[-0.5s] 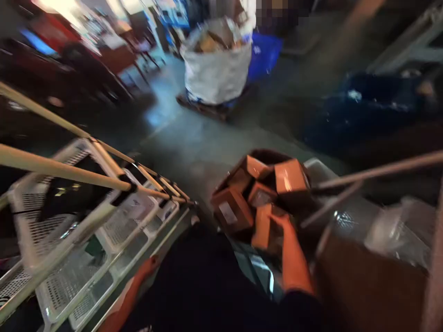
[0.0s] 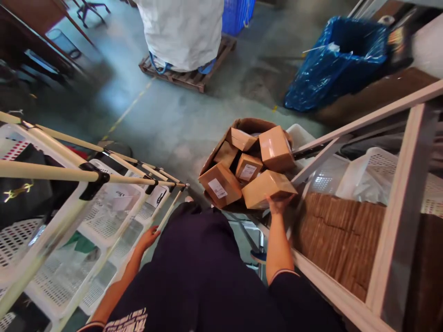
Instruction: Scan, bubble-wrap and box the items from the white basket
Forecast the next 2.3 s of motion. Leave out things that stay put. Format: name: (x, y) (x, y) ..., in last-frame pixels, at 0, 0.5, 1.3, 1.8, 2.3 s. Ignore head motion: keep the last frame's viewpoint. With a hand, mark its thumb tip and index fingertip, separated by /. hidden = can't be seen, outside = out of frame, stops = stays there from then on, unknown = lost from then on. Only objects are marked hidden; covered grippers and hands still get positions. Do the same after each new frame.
small sealed cardboard box: (269, 190) (269, 198) (257, 185) (260, 183) (259, 198)
right hand: (264, 190)/(292, 194) (265, 202)/(293, 198) (247, 189)/(260, 183) (247, 180)/(263, 174) (245, 197)/(264, 198)

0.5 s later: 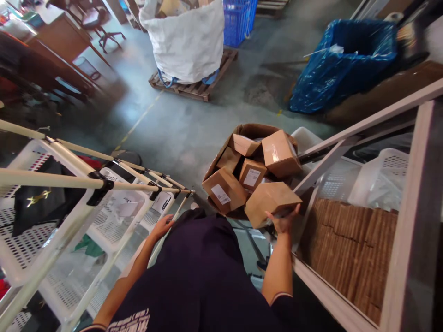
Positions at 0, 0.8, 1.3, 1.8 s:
small sealed cardboard box: (272, 203) (260, 190) (263, 188) (262, 203)
left hand: (171, 223)/(172, 218) (171, 230)/(172, 229) (173, 225)/(175, 221) (173, 225)/(175, 223)
right hand: (267, 207)/(298, 204) (249, 194)/(263, 188) (249, 184)/(266, 179) (247, 202)/(268, 204)

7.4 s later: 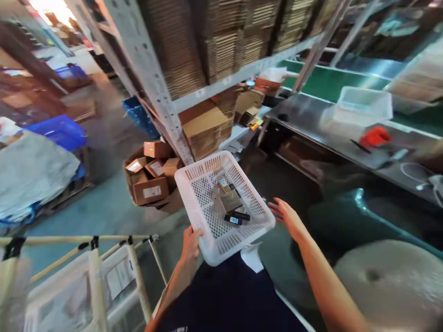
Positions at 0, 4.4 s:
white plastic basket with items: (223, 205) (345, 106)
left hand: (203, 232)/(202, 226) (380, 151)/(383, 152)
right hand: (275, 202)/(268, 200) (412, 317)/outside

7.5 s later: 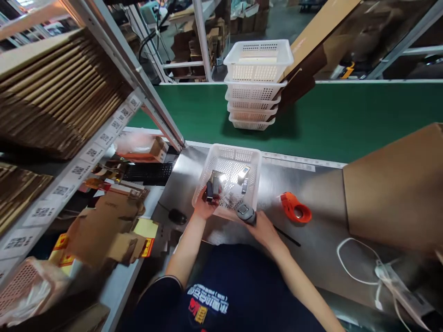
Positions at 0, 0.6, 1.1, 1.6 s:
gray handheld barcode scanner: (245, 213) (258, 223) (259, 225) (254, 226)
right hand: (243, 221)/(247, 218) (255, 232)/(255, 228) (257, 234)/(259, 232) (255, 235)/(257, 232)

